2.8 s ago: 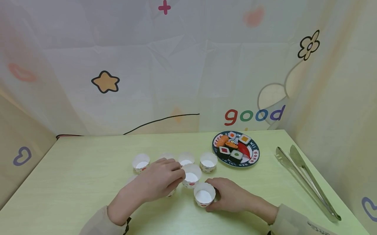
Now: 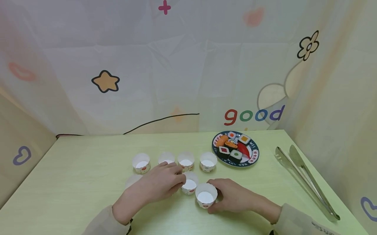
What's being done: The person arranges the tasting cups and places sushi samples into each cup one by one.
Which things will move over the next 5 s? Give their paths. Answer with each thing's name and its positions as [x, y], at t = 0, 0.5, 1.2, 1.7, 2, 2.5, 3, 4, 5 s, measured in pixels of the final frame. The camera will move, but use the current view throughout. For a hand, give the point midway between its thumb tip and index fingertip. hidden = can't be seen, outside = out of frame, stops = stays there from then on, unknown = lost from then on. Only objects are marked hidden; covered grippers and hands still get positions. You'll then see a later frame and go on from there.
white patterned paper cup: [206, 196] [210, 191] [213, 184] stops
left hand: [183, 180] [180, 179] [175, 174] [166, 167] [157, 153] [146, 150] [147, 154] [150, 157] [148, 161]
right hand: [206, 196] [209, 191] [212, 184] [213, 185] [214, 186] [215, 184] [219, 184] [221, 184] [226, 178]

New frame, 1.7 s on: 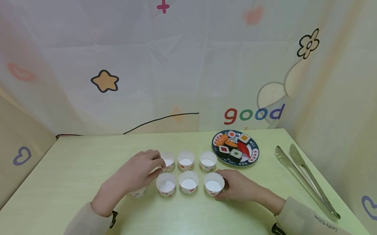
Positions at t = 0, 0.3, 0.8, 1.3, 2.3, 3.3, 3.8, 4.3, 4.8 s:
left hand: [166, 167] [156, 153] [145, 149] [147, 154] [149, 157] [148, 161] stops
right hand: [213, 185] [214, 185] [215, 184] [219, 184] [221, 183] [226, 177] [230, 176] [237, 169] [247, 163]

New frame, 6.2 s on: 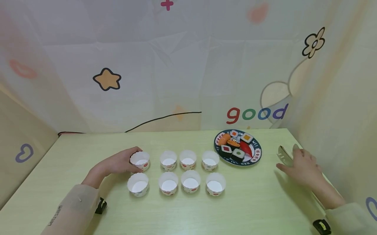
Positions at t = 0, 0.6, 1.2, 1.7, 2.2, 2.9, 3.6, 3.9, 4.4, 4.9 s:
metal tongs: [310, 180] [310, 180] [309, 180] [307, 180] [306, 180] [306, 181] [306, 180] [303, 173] [303, 168] [301, 164]
right hand: [283, 153] [289, 158] [289, 163] [289, 164] [288, 163] [292, 168] [295, 177] [292, 168] [292, 160] [289, 159]

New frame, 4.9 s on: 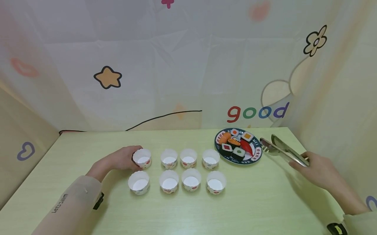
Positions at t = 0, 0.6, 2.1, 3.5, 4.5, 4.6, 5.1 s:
metal tongs: [302, 163] [289, 160] [278, 165] [281, 162] [267, 156] [265, 154] [251, 153]
sushi roll with green center: [239, 154] [239, 154] [239, 154] [240, 150] [229, 144] [227, 143] [215, 144]
right hand: [290, 158] [277, 156] [265, 163] [267, 160] [255, 154] [253, 153] [242, 152]

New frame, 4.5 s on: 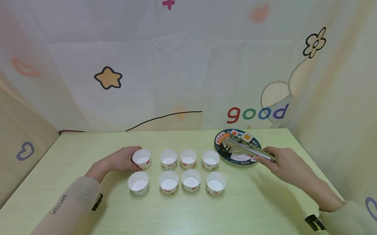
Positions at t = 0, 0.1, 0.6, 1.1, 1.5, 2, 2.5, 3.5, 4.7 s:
metal tongs: [267, 157] [265, 155] [251, 153] [237, 153] [228, 153] [216, 154] [207, 155] [196, 154] [183, 154]
sushi roll with green center: [229, 144] [227, 143] [215, 144] [202, 145] [192, 147] [181, 149] [172, 151] [162, 152] [150, 154]
right hand: [255, 155] [253, 154] [241, 152] [229, 151] [222, 153] [211, 155] [203, 154] [194, 155] [182, 155]

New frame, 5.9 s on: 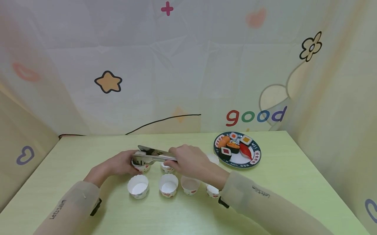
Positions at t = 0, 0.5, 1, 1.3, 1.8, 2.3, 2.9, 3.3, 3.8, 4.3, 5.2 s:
metal tongs: [172, 157] [172, 157] [171, 157] [172, 157] [176, 156] [184, 154] [195, 154] [200, 153] [207, 153] [213, 153] [226, 151]
left hand: [149, 163] [149, 163] [149, 162] [149, 163] [151, 160] [151, 162] [156, 160] [159, 160] [163, 157] [168, 157] [172, 160]
right hand: [172, 159] [171, 159] [171, 159] [173, 159] [176, 158] [182, 158] [191, 156] [195, 156] [201, 155] [206, 155] [216, 149]

